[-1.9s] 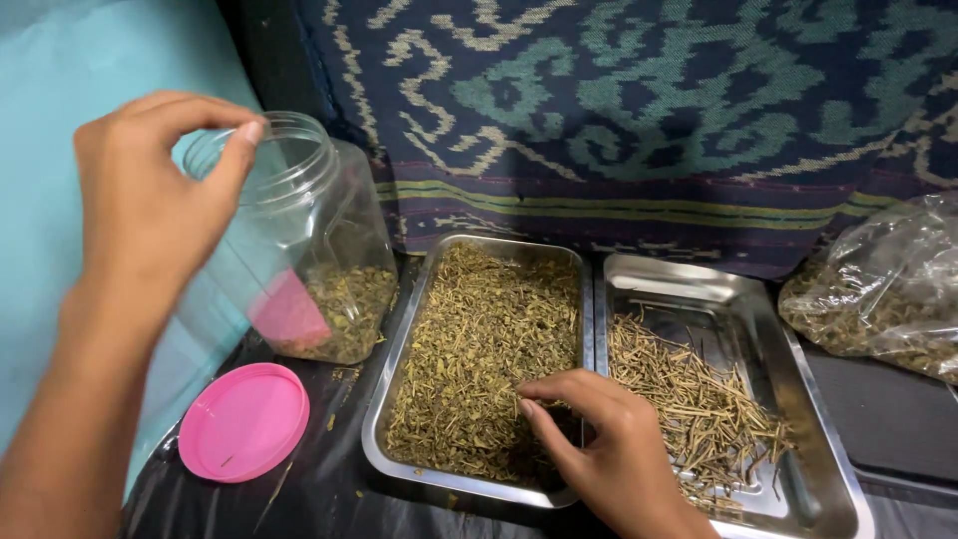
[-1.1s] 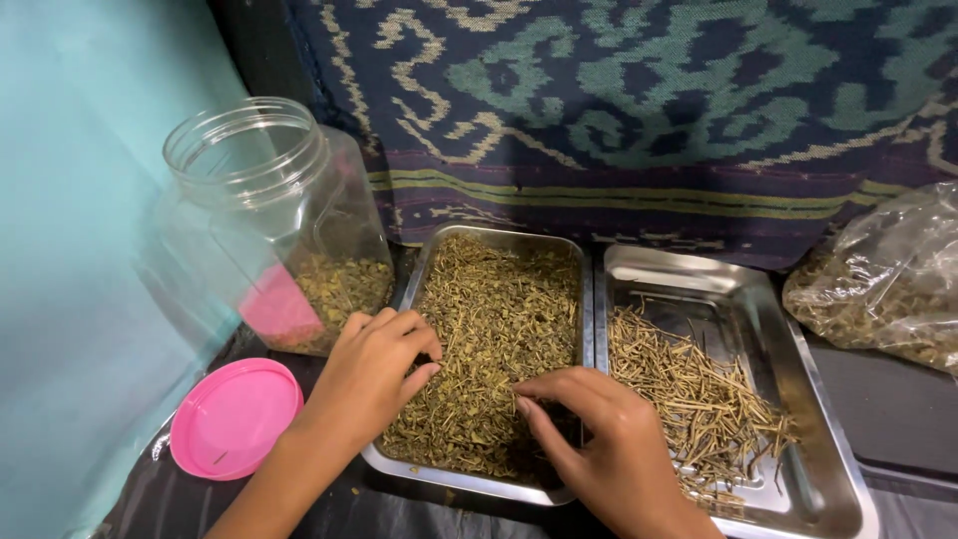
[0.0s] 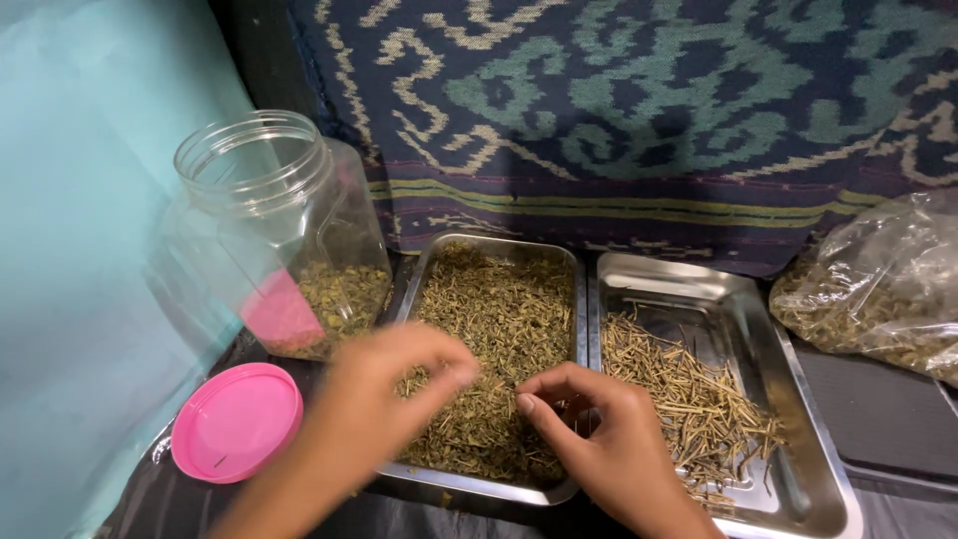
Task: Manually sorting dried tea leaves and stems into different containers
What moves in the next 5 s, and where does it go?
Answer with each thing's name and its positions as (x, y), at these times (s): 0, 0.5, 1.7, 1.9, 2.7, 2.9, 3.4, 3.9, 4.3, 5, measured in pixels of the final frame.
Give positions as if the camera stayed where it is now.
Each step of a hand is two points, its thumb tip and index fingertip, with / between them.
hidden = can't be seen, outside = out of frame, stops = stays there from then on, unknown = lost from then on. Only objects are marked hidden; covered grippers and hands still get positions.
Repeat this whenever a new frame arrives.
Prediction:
small dried tea leaf: (477, 373) (251, 123) hidden hidden hidden hidden hidden hidden hidden hidden
left hand: (472, 374)/(475, 372) (234, 127)/(234, 117) (480, 317)/(500, 320) (451, 302)/(467, 298) (456, 296)/(467, 288) (453, 295)/(464, 288) (456, 300)/(467, 298) (481, 327)/(484, 321) (481, 321)/(484, 315) (501, 342)/(499, 320)
right hand: (520, 403)/(516, 401) (518, 416)/(513, 408) (513, 406)/(509, 402) (508, 406)/(506, 352) (498, 339)/(479, 304) (518, 319)/(498, 290) (570, 407)/(547, 393) (533, 358)/(510, 327) (524, 343)/(515, 335) (524, 336)/(518, 336)

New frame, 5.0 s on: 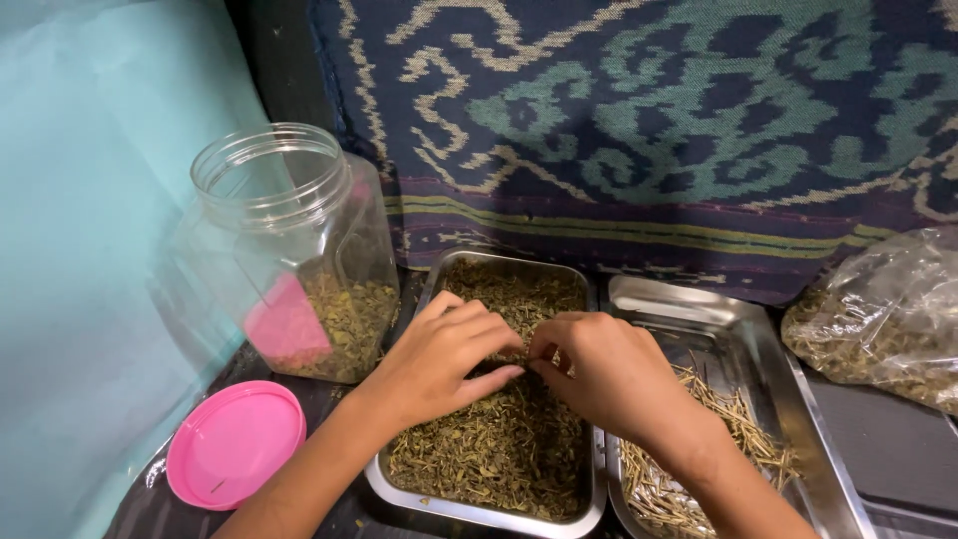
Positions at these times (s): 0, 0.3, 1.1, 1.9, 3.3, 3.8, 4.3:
thin dried tea stem: (528, 364) (528, 356) (658, 350) hidden hidden hidden hidden
left hand: (523, 373)/(520, 349) (523, 360)/(516, 356) (512, 365)/(528, 350) (536, 370)/(530, 356) (527, 433)/(519, 405) (540, 458)/(546, 428) (558, 440)/(553, 427)
right hand: (545, 366)/(538, 365) (526, 366)/(524, 358) (681, 364)/(664, 373) (559, 365)/(560, 367) (657, 395)/(646, 380) (623, 419)/(616, 405) (594, 433)/(591, 422)

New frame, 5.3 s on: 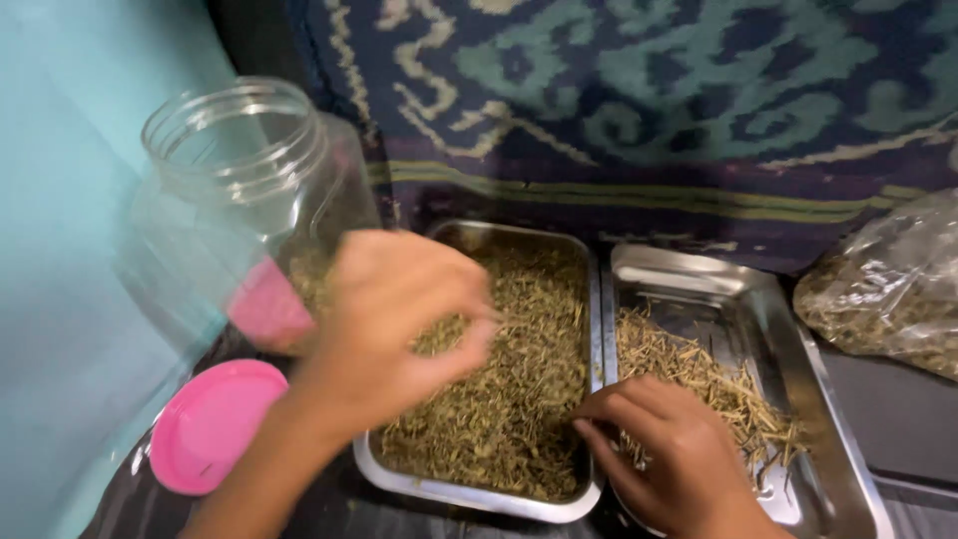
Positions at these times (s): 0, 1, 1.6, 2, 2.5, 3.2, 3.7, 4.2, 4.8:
small dried tea leaf: hidden hidden hidden hidden hidden (579, 416) (586, 418) (495, 294) (239, 107)
left hand: (494, 316)/(480, 330) (528, 447)/(533, 415) (574, 497)/(573, 473) (573, 467)/(563, 457) (559, 499)/(566, 491) (567, 422)/(576, 414) (584, 423)/(580, 412) (486, 307)/(486, 293) (218, 99)/(223, 103)
right hand: (577, 429)/(578, 421) (584, 419)/(584, 412) (604, 411)/(598, 403) (599, 410)/(594, 401) (598, 412)/(591, 406) (588, 422)/(585, 415) (580, 436)/(590, 431) (566, 452)/(565, 433) (565, 448)/(566, 439)

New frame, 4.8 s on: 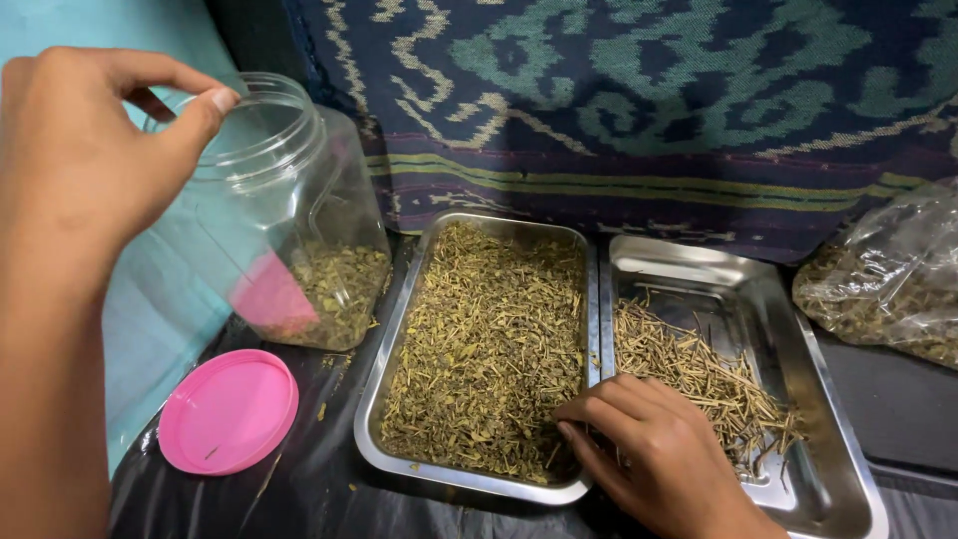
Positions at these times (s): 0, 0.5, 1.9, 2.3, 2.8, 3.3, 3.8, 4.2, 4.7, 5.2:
small dried tea leaf: hidden hidden (565, 406) (572, 402) (569, 412) (377, 196) hidden hidden hidden hidden
left hand: (219, 89)/(225, 93) (481, 448)/(498, 424) (559, 399)/(554, 395) (559, 424)/(559, 373) (554, 424)/(567, 402) (355, 206)/(360, 218) (226, 102)/(236, 73) (504, 447)/(546, 326) (499, 386)/(529, 337) (509, 349)/(519, 335)
right hand: (558, 427)/(558, 419) (563, 422)/(564, 416) (571, 426)/(573, 407) (576, 410)/(572, 397) (574, 422)/(564, 410) (542, 445)/(541, 433) (544, 446)/(542, 442) (542, 449)/(543, 444) (540, 446)/(539, 441) (536, 445)/(534, 436)

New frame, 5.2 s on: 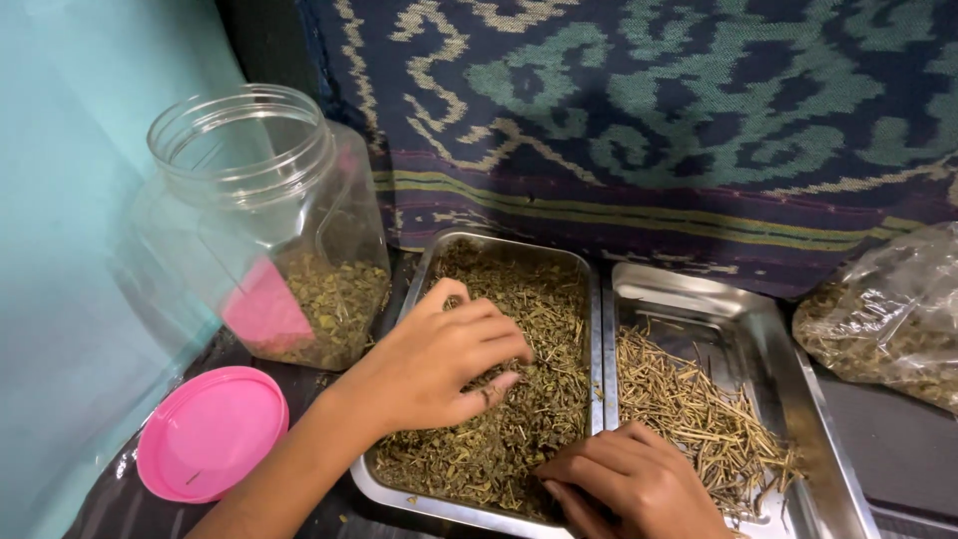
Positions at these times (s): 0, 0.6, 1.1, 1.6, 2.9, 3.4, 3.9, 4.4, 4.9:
thin dried tea stem: hidden hidden (572, 434) (666, 370) hidden hidden hidden hidden hidden
left hand: (516, 379)/(526, 364) (541, 412)/(529, 401) (566, 438)/(566, 418) (537, 422)/(531, 403) (582, 462)/(567, 450) (549, 390)/(552, 382) (539, 382)/(550, 353) (542, 386)/(540, 369) (542, 372)/(541, 357)
right hand: (542, 481)/(540, 472) (544, 479)/(542, 473) (572, 450)/(575, 434) (675, 388)/(669, 372) (590, 468)/(596, 443) (607, 457)/(606, 450) (587, 477)/(582, 449) (597, 457)/(595, 424) (619, 414)/(616, 386)

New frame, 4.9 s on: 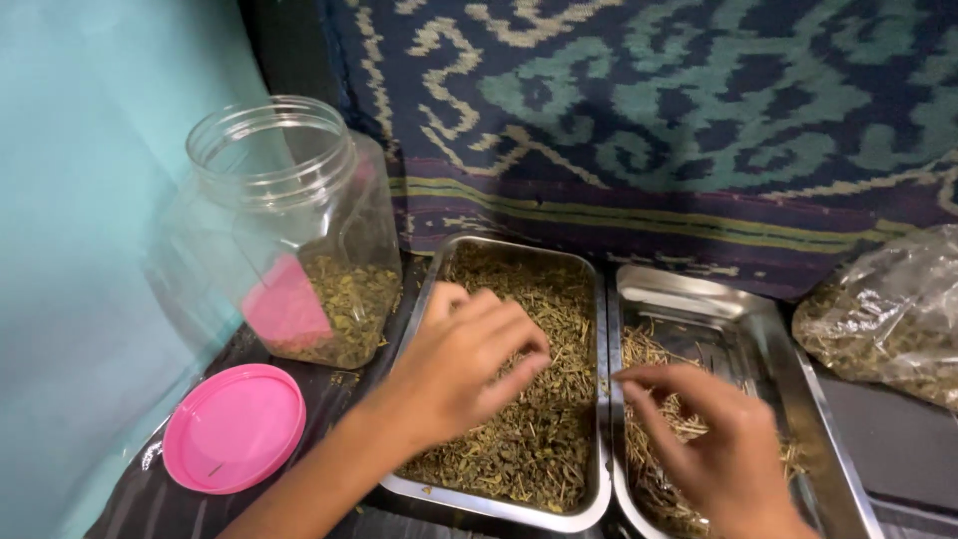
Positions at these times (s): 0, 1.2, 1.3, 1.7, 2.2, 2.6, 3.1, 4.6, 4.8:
thin dried tea stem: hidden hidden hidden hidden (529, 362) (583, 427) (676, 352) hidden hidden
left hand: (549, 363)/(548, 350) (505, 365)/(499, 361) (513, 375)/(499, 354) (506, 377)/(501, 358) (533, 371)/(525, 363) (583, 425)/(565, 419) (510, 364)/(505, 351) (569, 445)/(554, 434) (573, 454)/(552, 441)
right hand: (623, 404)/(619, 378) (621, 417)/(616, 395) (616, 418)/(614, 395) (616, 417)/(611, 398) (611, 419)/(607, 400) (588, 444)/(588, 428) (699, 373)/(691, 358) (579, 455)/(572, 441) (580, 454)/(574, 441)

